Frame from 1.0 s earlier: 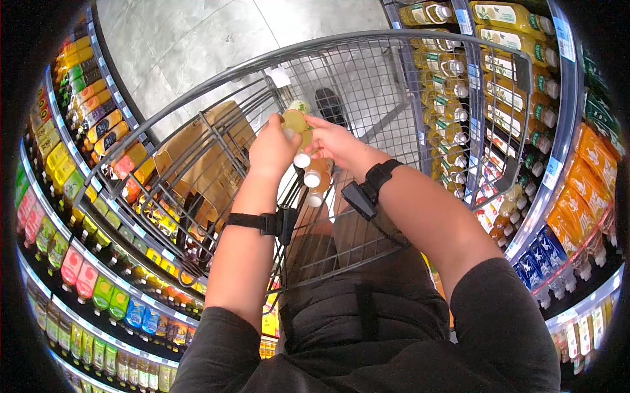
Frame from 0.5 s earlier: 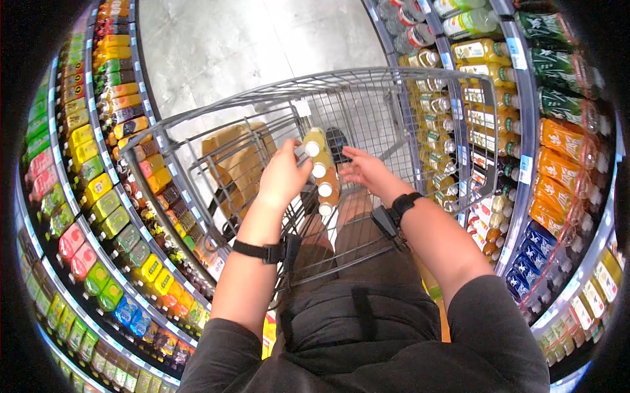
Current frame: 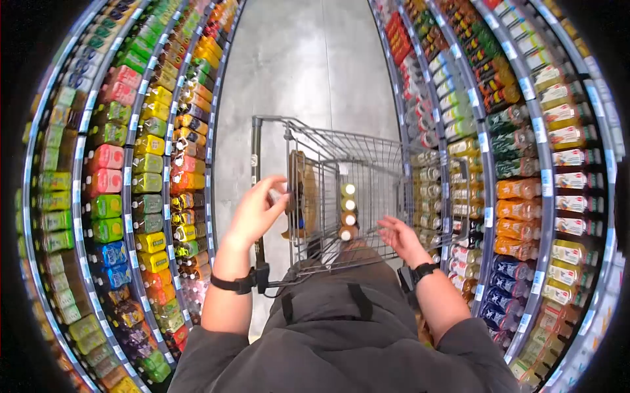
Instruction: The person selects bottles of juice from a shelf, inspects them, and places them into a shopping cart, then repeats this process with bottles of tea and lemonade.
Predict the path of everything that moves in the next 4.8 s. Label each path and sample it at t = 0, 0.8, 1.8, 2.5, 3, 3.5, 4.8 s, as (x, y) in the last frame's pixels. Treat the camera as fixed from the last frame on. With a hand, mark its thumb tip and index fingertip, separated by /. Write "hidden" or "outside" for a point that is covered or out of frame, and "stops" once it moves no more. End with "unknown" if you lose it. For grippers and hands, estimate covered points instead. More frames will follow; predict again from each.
pale yellow C100 lemonade bottle with white cap: hidden hidden (524, 381) (524, 381) (524, 392) (501, 389) (341, 312)
left hand: (287, 199)/(286, 181) (390, 258)/(400, 243) (512, 376)/(519, 374) (529, 375)/(534, 370) (519, 384)/(528, 384) (497, 390)/(509, 388) (307, 317)/(303, 292)
right hand: (391, 224)/(384, 216) (452, 319)/(452, 305) outside (513, 390)/(526, 386) outside/(519, 392) (482, 391)/(505, 380) (379, 315)/(361, 305)

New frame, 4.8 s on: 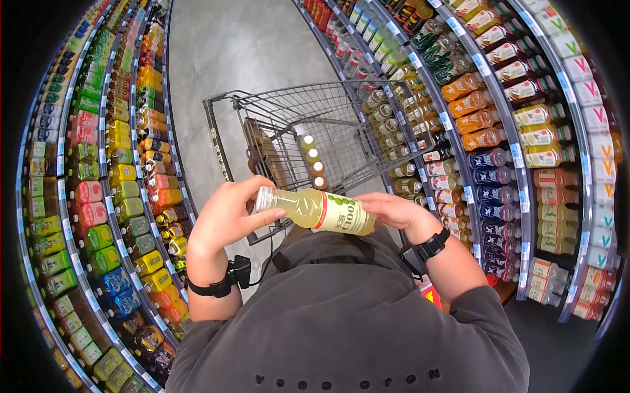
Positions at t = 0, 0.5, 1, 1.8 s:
pale yellow C100 lemonade bottle with white cap: (319, 210) (322, 125) (309, 115) (307, 126)
left hand: (283, 214)/(272, 192) (315, 122)/(306, 114) (310, 113)/(299, 111) (309, 127)/(300, 125)
right hand: (359, 207)/(341, 209) (344, 126)/(333, 128) (317, 125)/(314, 122) (316, 130)/(311, 131)

